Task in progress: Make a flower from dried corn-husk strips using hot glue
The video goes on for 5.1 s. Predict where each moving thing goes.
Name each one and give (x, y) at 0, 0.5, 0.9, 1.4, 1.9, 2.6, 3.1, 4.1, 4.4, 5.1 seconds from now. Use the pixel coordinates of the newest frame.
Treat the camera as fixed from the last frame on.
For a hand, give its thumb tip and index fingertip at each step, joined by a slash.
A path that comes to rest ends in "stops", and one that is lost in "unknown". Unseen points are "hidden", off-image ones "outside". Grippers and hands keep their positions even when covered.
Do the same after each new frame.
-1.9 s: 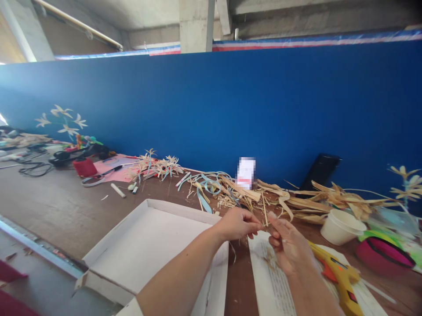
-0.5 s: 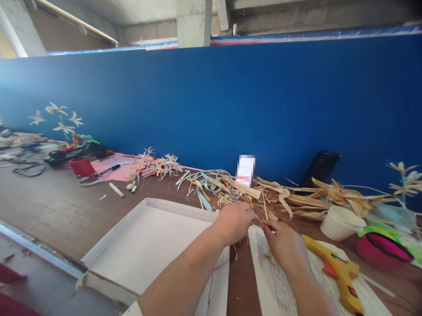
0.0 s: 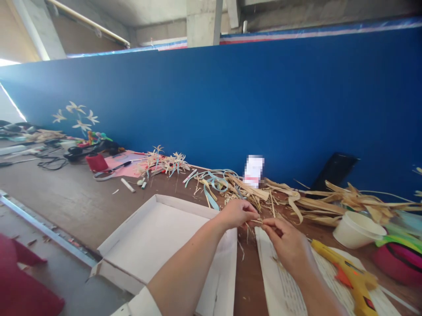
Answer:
thin knotted corn-husk strip: (259, 221) (263, 219) (268, 219) (269, 220) (267, 221) (267, 216) (270, 218) (266, 217) (270, 220) (270, 216)
left hand: (262, 216)/(258, 218) (265, 218)/(261, 221) (269, 219)/(263, 214) (268, 221)/(264, 221) (264, 218)/(262, 220) (263, 215)/(265, 221) (264, 223)/(262, 228) (262, 220)/(261, 223) stops
right hand: (264, 224)/(262, 225) (268, 219)/(266, 218) (272, 219)/(272, 222) (269, 221)/(270, 223) (270, 223)/(270, 222) (271, 218)/(268, 217) (273, 216)/(273, 217) (273, 216)/(269, 214) (271, 217)/(269, 219) (278, 214)/(273, 212)

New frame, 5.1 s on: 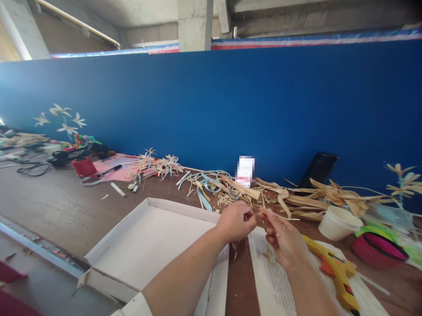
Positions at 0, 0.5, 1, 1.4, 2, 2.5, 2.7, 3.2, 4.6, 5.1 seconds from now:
thin knotted corn-husk strip: (260, 214) (266, 218) (265, 220) (267, 224) (262, 222) (259, 218) (257, 219) (258, 219) (257, 217) (260, 219)
left hand: (253, 218)/(252, 222) (260, 227)/(262, 220) (261, 226)/(260, 226) (260, 232)/(260, 232) (260, 220)/(259, 224) (262, 225)/(257, 225) (258, 225)/(255, 226) stops
right hand: (267, 211)/(262, 210) (272, 210)/(268, 208) (273, 211)/(269, 209) (273, 210)/(268, 211) (268, 213)/(265, 214) (268, 210)/(260, 212) (260, 216)/(258, 218) (261, 215)/(260, 218) (265, 211)/(259, 213) (261, 215)/(260, 215)

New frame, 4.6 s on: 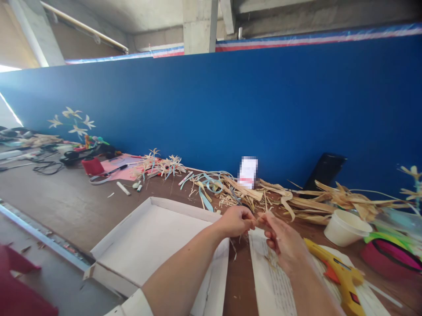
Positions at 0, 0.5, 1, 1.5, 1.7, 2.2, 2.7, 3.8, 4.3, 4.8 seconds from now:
thin knotted corn-husk strip: (258, 219) (261, 221) (262, 218) (265, 220) (266, 219) (274, 218) (267, 223) (264, 222) (262, 221) (253, 224)
left hand: (255, 225)/(254, 225) (258, 225)/(254, 226) (258, 225)/(254, 226) (263, 223)/(258, 228) (263, 222)/(258, 228) (260, 214)/(261, 223) (264, 223)/(264, 226) (261, 229)/(258, 226) (263, 227)/(257, 225) (260, 214)/(254, 212)
right hand: (266, 213)/(260, 215) (262, 217)/(262, 217) (268, 215)/(266, 213) (269, 214)/(268, 216) (271, 214)/(269, 215) (276, 211)/(274, 213) (269, 212)/(267, 213) (267, 215)/(265, 212) (264, 216)/(261, 213) (252, 225)/(248, 228)

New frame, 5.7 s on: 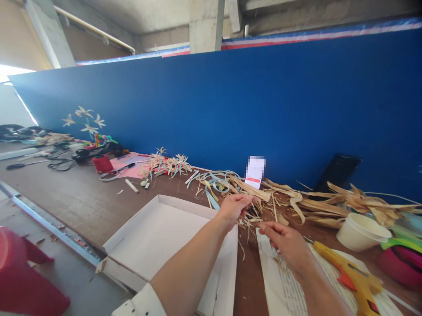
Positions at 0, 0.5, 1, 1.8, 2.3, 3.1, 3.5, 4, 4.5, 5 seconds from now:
left hand: (254, 196)/(256, 202) (254, 196)/(254, 202) (259, 203)/(254, 206) (259, 202)/(255, 208) (259, 203)/(251, 209) (256, 204)/(250, 209) (256, 202)/(250, 206) (256, 207)/(250, 206) (257, 207)/(253, 211) (248, 196)/(243, 201)
right hand: (262, 223)/(258, 229) (264, 224)/(262, 228) (264, 223)/(262, 226) (268, 220)/(268, 220) (270, 220)/(271, 220) (268, 220)/(270, 223) (266, 221)/(268, 224) (266, 220)/(268, 223) (265, 220)/(267, 220) (258, 224)/(253, 224)

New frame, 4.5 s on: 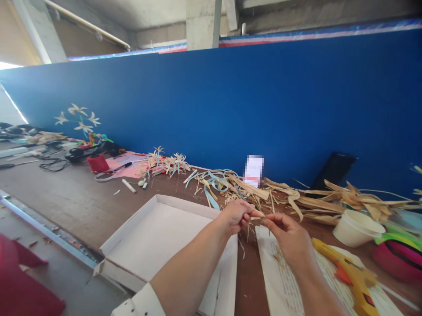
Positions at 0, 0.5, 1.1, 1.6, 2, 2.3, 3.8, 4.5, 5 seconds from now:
thin knotted corn-husk strip: (258, 219) (252, 220) (264, 209) (263, 210) (265, 210) (269, 212) (266, 215) stops
left hand: (256, 206)/(253, 209) (247, 194)/(243, 199) (257, 198)/(251, 204) stops
right hand: (264, 218)/(266, 218) (258, 222)/(253, 222) (271, 214)/(271, 208) (270, 214)/(271, 209) (272, 213)/(272, 211) (278, 214)/(279, 216) (267, 216)/(266, 215) (272, 213)/(269, 214) (271, 213)/(269, 214)

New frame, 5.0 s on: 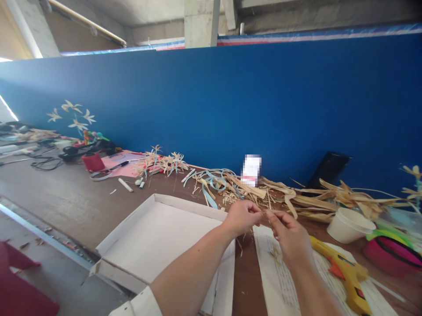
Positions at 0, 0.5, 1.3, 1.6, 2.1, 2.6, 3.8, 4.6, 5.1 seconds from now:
left hand: (261, 215)/(261, 216) (258, 214)/(259, 215) (263, 214)/(262, 218) (264, 216)/(263, 218) (260, 213)/(260, 217) (258, 212)/(255, 215) (268, 216)/(267, 221) (267, 215)/(266, 219) (264, 221)/(265, 225)

